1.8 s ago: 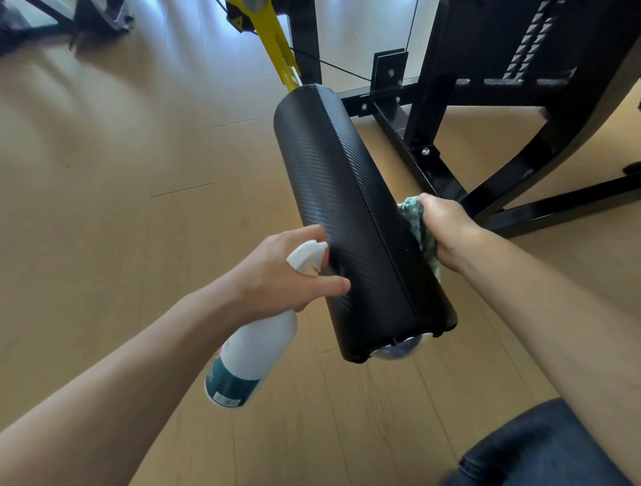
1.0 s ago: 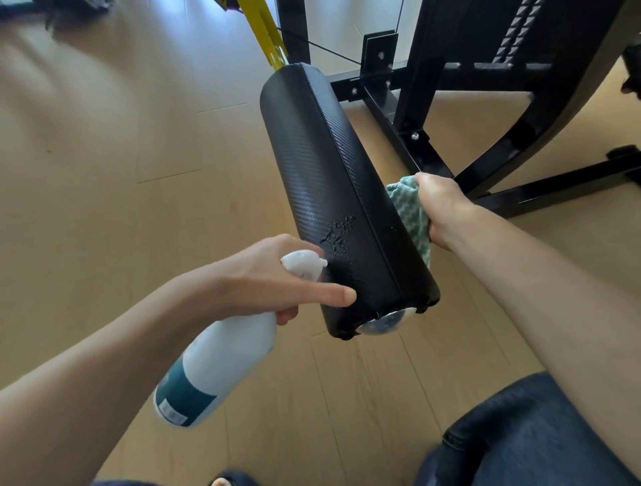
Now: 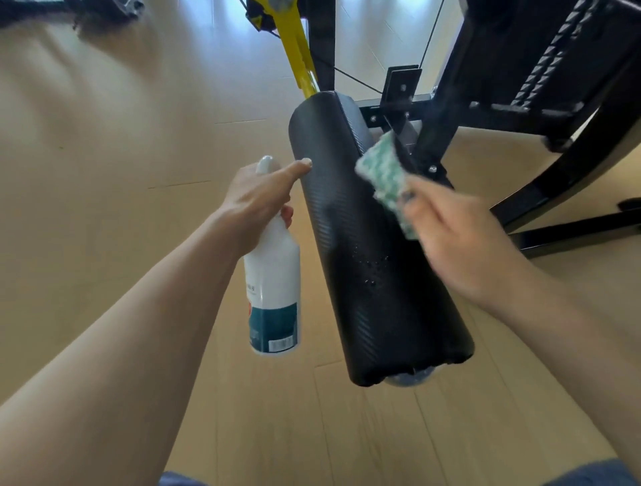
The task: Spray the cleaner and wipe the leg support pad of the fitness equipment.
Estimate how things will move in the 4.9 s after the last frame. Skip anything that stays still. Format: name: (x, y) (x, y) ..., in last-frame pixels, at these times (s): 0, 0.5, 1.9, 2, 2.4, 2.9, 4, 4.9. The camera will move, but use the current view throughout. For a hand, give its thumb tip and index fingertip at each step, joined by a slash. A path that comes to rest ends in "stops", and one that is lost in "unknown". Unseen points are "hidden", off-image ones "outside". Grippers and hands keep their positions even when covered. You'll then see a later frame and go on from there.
white spray bottle with teal label: (272, 269) (276, 317) (271, 287) (277, 289) (276, 287) (285, 281) (291, 279) (279, 292)
green and white striped cloth: (389, 180) (365, 283) (314, 130) (326, 141) (377, 276) (317, 128) (324, 135) (467, 210)
left hand: (308, 155)/(292, 184) (318, 208)/(310, 229) (297, 181)/(300, 204) (303, 179)/(305, 207) (302, 186)/(305, 210) (310, 179)/(312, 204) (302, 172)/(314, 200) (324, 171)/(325, 204)
right hand: (402, 190)/(376, 184) (350, 318)/(332, 298) (302, 135)/(296, 118) (307, 159)/(300, 132) (358, 318)/(353, 268) (311, 112)/(320, 84) (310, 130)/(309, 100) (481, 176)/(454, 183)

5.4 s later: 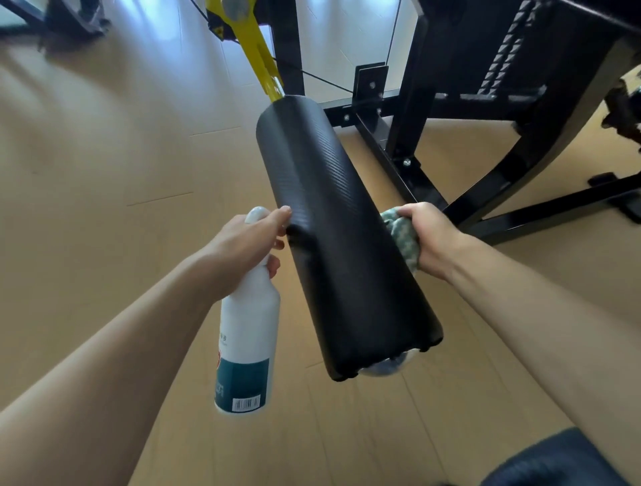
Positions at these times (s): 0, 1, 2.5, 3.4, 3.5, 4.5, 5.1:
white spray bottle with teal label: (248, 321) (223, 352) (250, 283) (218, 324) (223, 319) (247, 324) (254, 311)
green and white striped cloth: (403, 238) (401, 224) (403, 225) (337, 301) (348, 306) (342, 294) (349, 304)
left hand: (289, 202)/(289, 231) (303, 263)/(286, 267) (247, 150)/(252, 201) (258, 198)/(247, 243) (262, 194)/(253, 238) (269, 202)/(282, 233) (261, 188)/(281, 220)
right hand: (399, 218)/(385, 223) (403, 189)/(386, 198) (403, 187)/(383, 194) (327, 380)/(331, 367) (345, 404)/(346, 369) (317, 348)/(320, 345) (336, 357)/(315, 343)

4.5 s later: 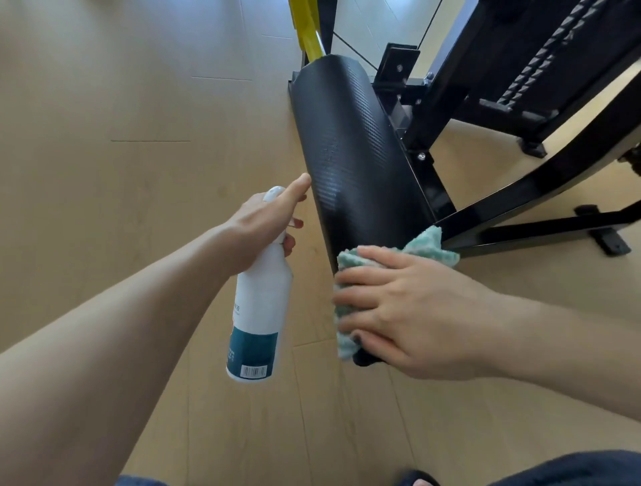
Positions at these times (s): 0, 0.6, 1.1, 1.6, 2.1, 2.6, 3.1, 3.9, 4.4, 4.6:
white spray bottle with teal label: (261, 296) (272, 284) (279, 282) (276, 257) (283, 252) (280, 253) (283, 256) (287, 248) (286, 261) (284, 267)
green and white striped cloth: (381, 281) (391, 293) (334, 129) (344, 177) (318, 91) (342, 157) (327, 88) (330, 88) (375, 192) (393, 264)
left hand: (310, 167)/(311, 205) (304, 149)/(315, 190) (301, 145)/(311, 181) (294, 128)/(309, 175) (293, 121)/(310, 165) (295, 129)/(312, 176) (301, 125)/(313, 175) (317, 115)/(321, 173) (322, 127)/(313, 190) (316, 135)/(314, 179)
right hand: (354, 335)/(344, 330) (375, 347)/(345, 328) (314, 139)/(300, 139) (321, 191)/(317, 197) (301, 97)/(288, 95) (325, 168)/(305, 159) (312, 99)/(297, 85) (325, 85)/(321, 57) (372, 197)/(363, 155) (389, 278)/(361, 266)

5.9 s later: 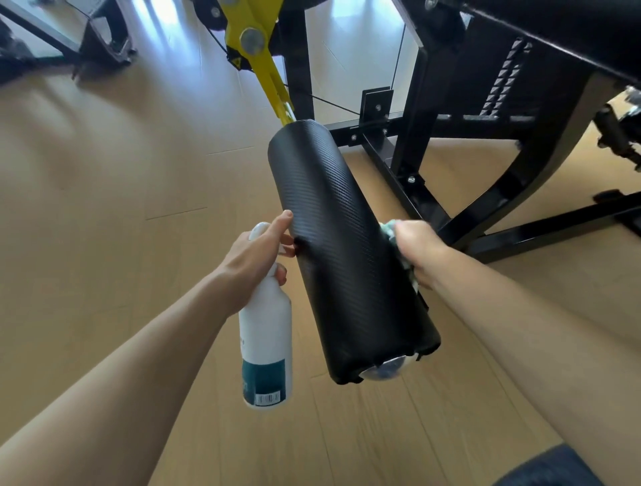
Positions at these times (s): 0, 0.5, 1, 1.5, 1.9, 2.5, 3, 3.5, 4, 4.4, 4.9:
white spray bottle with teal label: (265, 323) (239, 322) (242, 380) (237, 366) (260, 291) (264, 249) (268, 255) (252, 324) (258, 324) (257, 324) (249, 319)
green and white striped cloth: (398, 246) (403, 242) (411, 249) (422, 252) (416, 248) (410, 246) (393, 196) (332, 276) (325, 254) (361, 311) (364, 314)
left hand: (285, 209)/(293, 242) (312, 234)/(296, 255) (348, 312)/(329, 280) (330, 252)/(297, 287) (282, 163)/(280, 216) (275, 136)/(282, 177) (266, 136)/(278, 182) (271, 197)/(289, 250) (266, 191)/(285, 256) (264, 191)/(299, 252) (264, 182)/(300, 239)
right hand: (395, 226)/(382, 238) (408, 216)/(387, 222) (419, 221)/(399, 223) (428, 224)/(408, 226) (419, 220)/(402, 222) (416, 216)/(398, 221) (401, 165)/(382, 173) (334, 312)/(314, 309) (297, 278)/(290, 258) (341, 382)/(336, 374) (353, 354)/(325, 317)

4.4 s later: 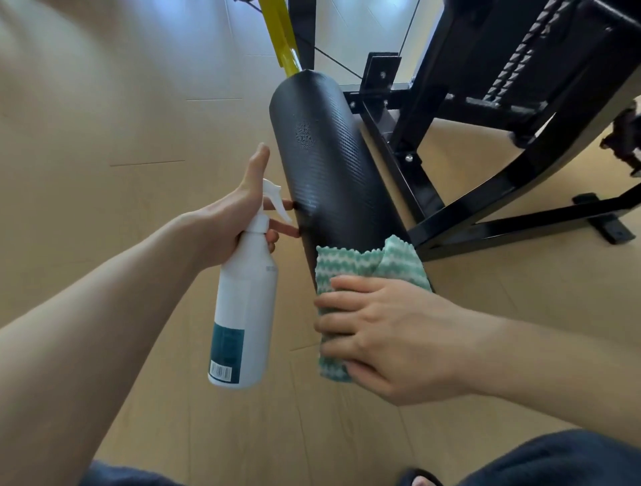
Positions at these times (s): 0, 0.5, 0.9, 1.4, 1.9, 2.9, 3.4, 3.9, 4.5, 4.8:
white spray bottle with teal label: (246, 296) (239, 289) (248, 289) (252, 286) (251, 293) (253, 292) (249, 285) (252, 270) (254, 278) (258, 270)
green and white striped cloth: (367, 291) (371, 294) (347, 199) (362, 260) (367, 273) (305, 115) (328, 179) (304, 103) (339, 196) (312, 102)
left hand: (267, 144)/(298, 220) (269, 133)/(301, 206) (278, 137)/(304, 213) (284, 138)/(304, 217) (273, 142)/(298, 225) (254, 147)/(301, 211) (257, 152)/(299, 224) (270, 149)/(301, 227) (279, 155)/(304, 229) (287, 146)/(302, 230)
right hand: (343, 365)/(332, 354) (357, 337)/(327, 295) (324, 196)/(305, 181) (348, 229)/(361, 176) (351, 276)/(361, 205) (277, 112)/(273, 81) (294, 177)/(281, 168) (279, 92)/(288, 91) (321, 186)/(314, 146) (316, 72)/(326, 72)

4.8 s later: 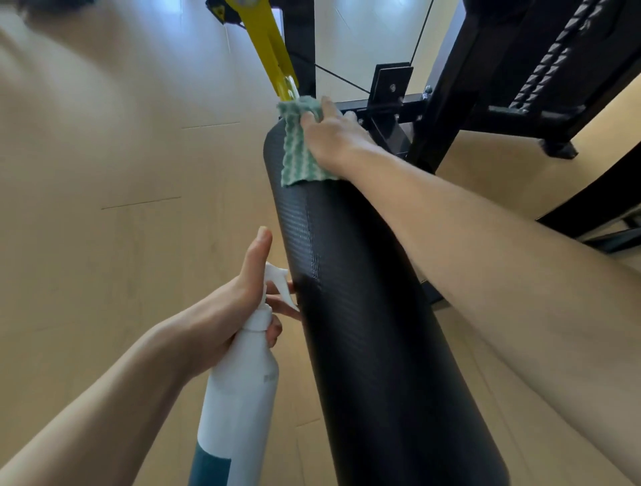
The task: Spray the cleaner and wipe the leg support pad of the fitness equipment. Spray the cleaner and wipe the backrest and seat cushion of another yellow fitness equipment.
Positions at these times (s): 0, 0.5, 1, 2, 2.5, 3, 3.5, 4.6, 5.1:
white spray bottle with teal label: (238, 393) (240, 417) (240, 409) (244, 450) (234, 451) outside hidden hidden hidden
green and white striped cloth: (309, 143) (351, 262) (330, 227) (380, 427) outside (462, 319) hidden hidden hidden
left hand: (271, 226)/(300, 310) (269, 227)/(295, 324) (268, 230)/(296, 319) (261, 242)/(291, 337) (260, 233)/(290, 328) (477, 237)/(435, 273) unknown
right hand: (311, 111)/(324, 106) (333, 254)/(376, 198) (308, 208)/(337, 159) (332, 425)/(304, 360) outside (526, 235)/(443, 233) unknown

